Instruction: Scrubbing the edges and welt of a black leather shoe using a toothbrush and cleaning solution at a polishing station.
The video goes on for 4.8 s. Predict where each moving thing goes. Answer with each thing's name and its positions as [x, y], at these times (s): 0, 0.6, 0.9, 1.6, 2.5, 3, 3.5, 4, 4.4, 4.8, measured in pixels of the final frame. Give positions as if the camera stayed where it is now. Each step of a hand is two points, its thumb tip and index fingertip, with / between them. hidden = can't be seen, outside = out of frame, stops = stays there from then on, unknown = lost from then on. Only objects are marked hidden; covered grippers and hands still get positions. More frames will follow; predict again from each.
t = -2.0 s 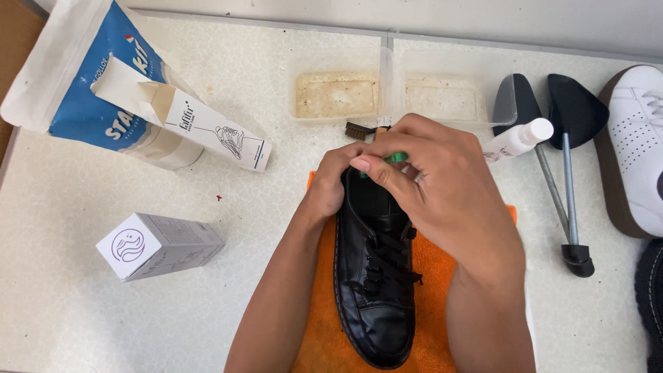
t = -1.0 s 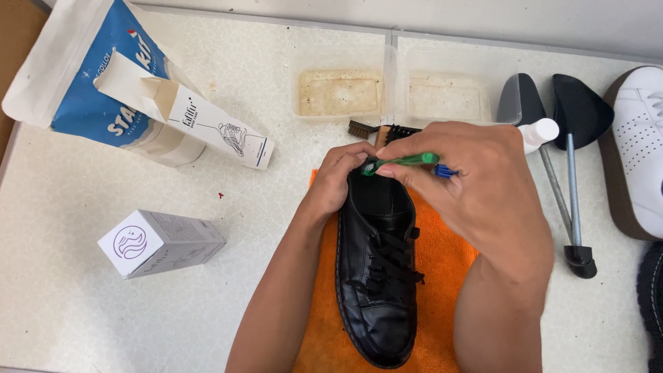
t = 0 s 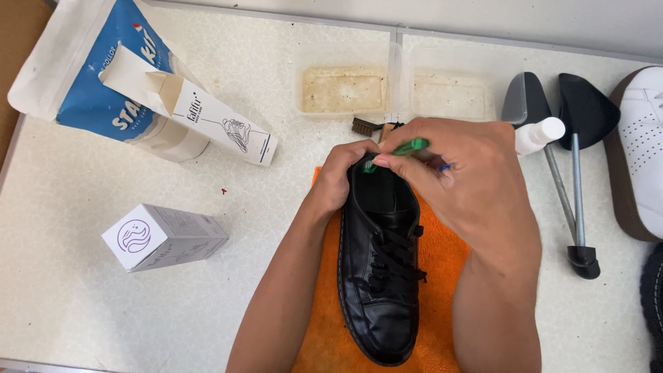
green toothbrush: [398, 153] [394, 152] [391, 155] [392, 159] [398, 155] [398, 150] [406, 149] [415, 154] [413, 150] [401, 148]
left hand: [362, 148]/[386, 164] [363, 147]/[396, 151] [361, 144]/[388, 158] [355, 143]/[385, 160] [359, 141]/[385, 162] [358, 142]/[387, 159] [364, 142]/[392, 162] [363, 143]/[380, 167] [361, 144]/[384, 157] [359, 154]/[395, 139]
right hand: [373, 159]/[382, 147] [377, 146]/[375, 155] [388, 144]/[381, 146] [383, 144]/[387, 146] [393, 140]/[398, 143] [388, 136]/[392, 141] [396, 133]/[406, 139] [395, 145]/[401, 150] [397, 137]/[407, 145] [385, 137]/[396, 143]

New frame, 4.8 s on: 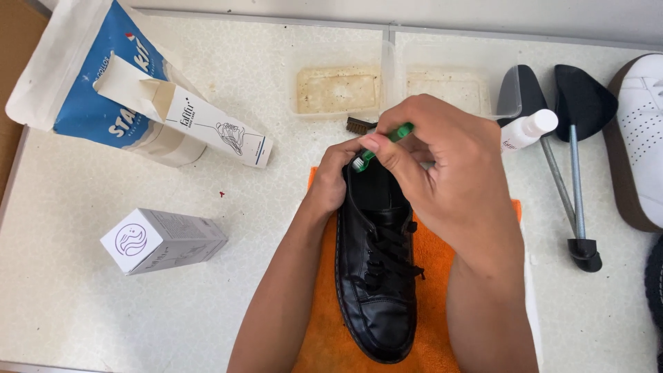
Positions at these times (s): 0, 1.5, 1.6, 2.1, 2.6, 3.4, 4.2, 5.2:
green toothbrush: [383, 144] [370, 153] [373, 160] [376, 184] [391, 209] [377, 220] [417, 157] [409, 150]
left hand: [352, 152]/[387, 137] [353, 148]/[379, 160] [349, 154]/[363, 169] [350, 155]/[381, 161] [350, 151]/[379, 160] [350, 152]/[382, 160] [367, 142]/[360, 131] [365, 209]/[362, 219]
right hand: [366, 133]/[378, 139] [352, 149]/[352, 159] [353, 159]/[350, 158] [360, 184]/[372, 200] [375, 211]/[369, 225] [360, 230]/[359, 233] [405, 112]/[435, 121] [408, 90]/[410, 109]

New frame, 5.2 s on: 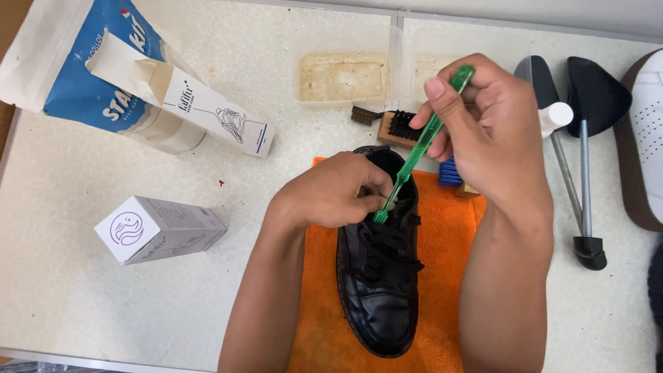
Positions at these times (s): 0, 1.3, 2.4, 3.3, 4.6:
green toothbrush: [424, 142] [411, 139] [406, 155] [393, 143] [437, 143]
left hand: [372, 202]/[369, 212] [371, 188]/[399, 192] [350, 215]/[349, 222] [353, 196]/[344, 212] [377, 212]/[359, 223]
right hand: [427, 77]/[427, 98] [423, 61]/[423, 80] [385, 133]/[390, 130] [377, 111]/[403, 114] [432, 104]/[447, 105]

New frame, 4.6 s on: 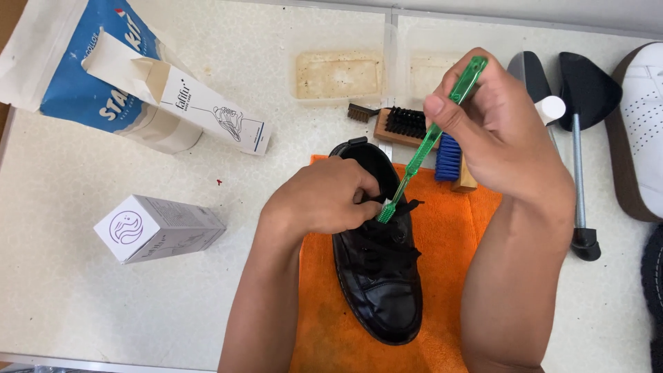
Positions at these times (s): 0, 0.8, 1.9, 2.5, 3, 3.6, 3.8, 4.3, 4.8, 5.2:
green toothbrush: [432, 137] [407, 139] [396, 162] [400, 139] [404, 135] [401, 139] [406, 135] [405, 136] [401, 132] [433, 148]
left hand: [375, 208]/[357, 219] [357, 206]/[366, 214] [361, 207]/[359, 221] [363, 208]/[370, 221] [362, 210]/[376, 217] [367, 210]/[381, 211] [365, 209]/[378, 210] [362, 209]/[377, 209] [366, 208]/[379, 210] [353, 207]/[370, 207]
right hand: [427, 98]/[442, 100] [388, 113]/[379, 101] [378, 171]/[370, 150] [382, 116]/[386, 108] [390, 108]/[394, 99] [381, 118]/[388, 109] [390, 103]/[395, 93] [387, 109]/[395, 98] [380, 123]/[389, 119] [422, 130]/[429, 126]

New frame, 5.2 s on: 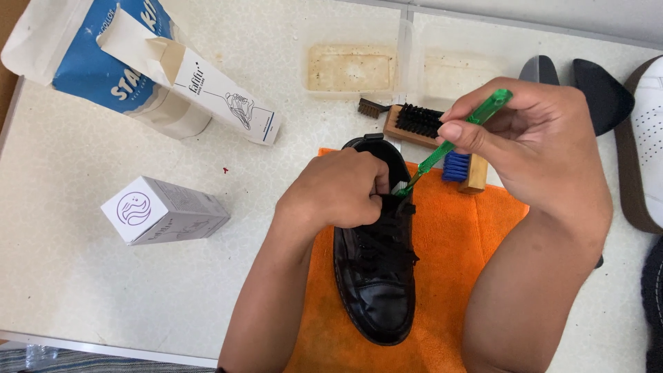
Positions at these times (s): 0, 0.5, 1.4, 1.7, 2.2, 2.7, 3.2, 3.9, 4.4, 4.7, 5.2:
green toothbrush: [449, 145] [451, 160] [435, 152] [440, 147] [447, 142] [444, 144] [441, 138] [430, 141] [432, 137] [437, 138] [426, 144]
left hand: [361, 202]/[378, 203] [360, 199]/[382, 204] [363, 198]/[376, 210] [370, 201]/[388, 203] [378, 204]/[380, 207] [363, 201]/[369, 210] [366, 202]/[370, 209] stops
right hand: [438, 127]/[446, 123] [443, 152]/[447, 147] [426, 115]/[414, 145] [436, 107]/[429, 142] [457, 96]/[436, 130] [449, 95]/[435, 124] [448, 94]/[433, 114] [412, 117]/[430, 131] [422, 105]/[433, 114] [421, 112]/[432, 118] [407, 115]/[419, 122]

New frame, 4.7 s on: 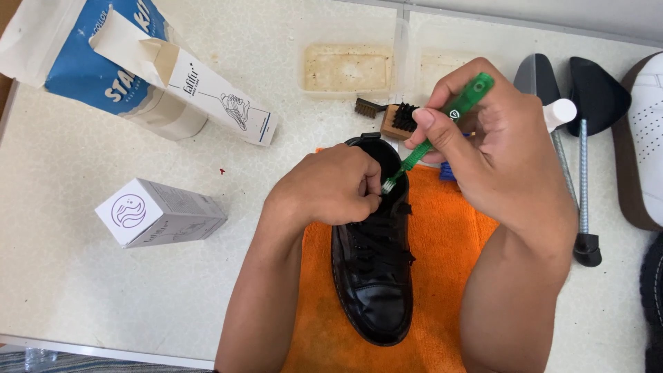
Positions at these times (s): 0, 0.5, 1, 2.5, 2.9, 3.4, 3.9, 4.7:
green toothbrush: [433, 138] [422, 143] [427, 141] [470, 127] [499, 119] [452, 122] [433, 122] [402, 134]
left hand: [368, 202]/[370, 206] [368, 203]/[369, 208] [372, 204]/[371, 207] [379, 189]/[371, 162] [393, 179]/[393, 164] [369, 109]/[390, 120] [356, 111]/[392, 148] [365, 143]/[364, 161]
right hand: [417, 111]/[428, 117] [402, 115]/[415, 121] [406, 119]/[421, 118] [460, 88]/[479, 84] [507, 83]/[532, 71] [438, 98]/[468, 97] [441, 118]/[432, 105] [392, 140]/[391, 147]

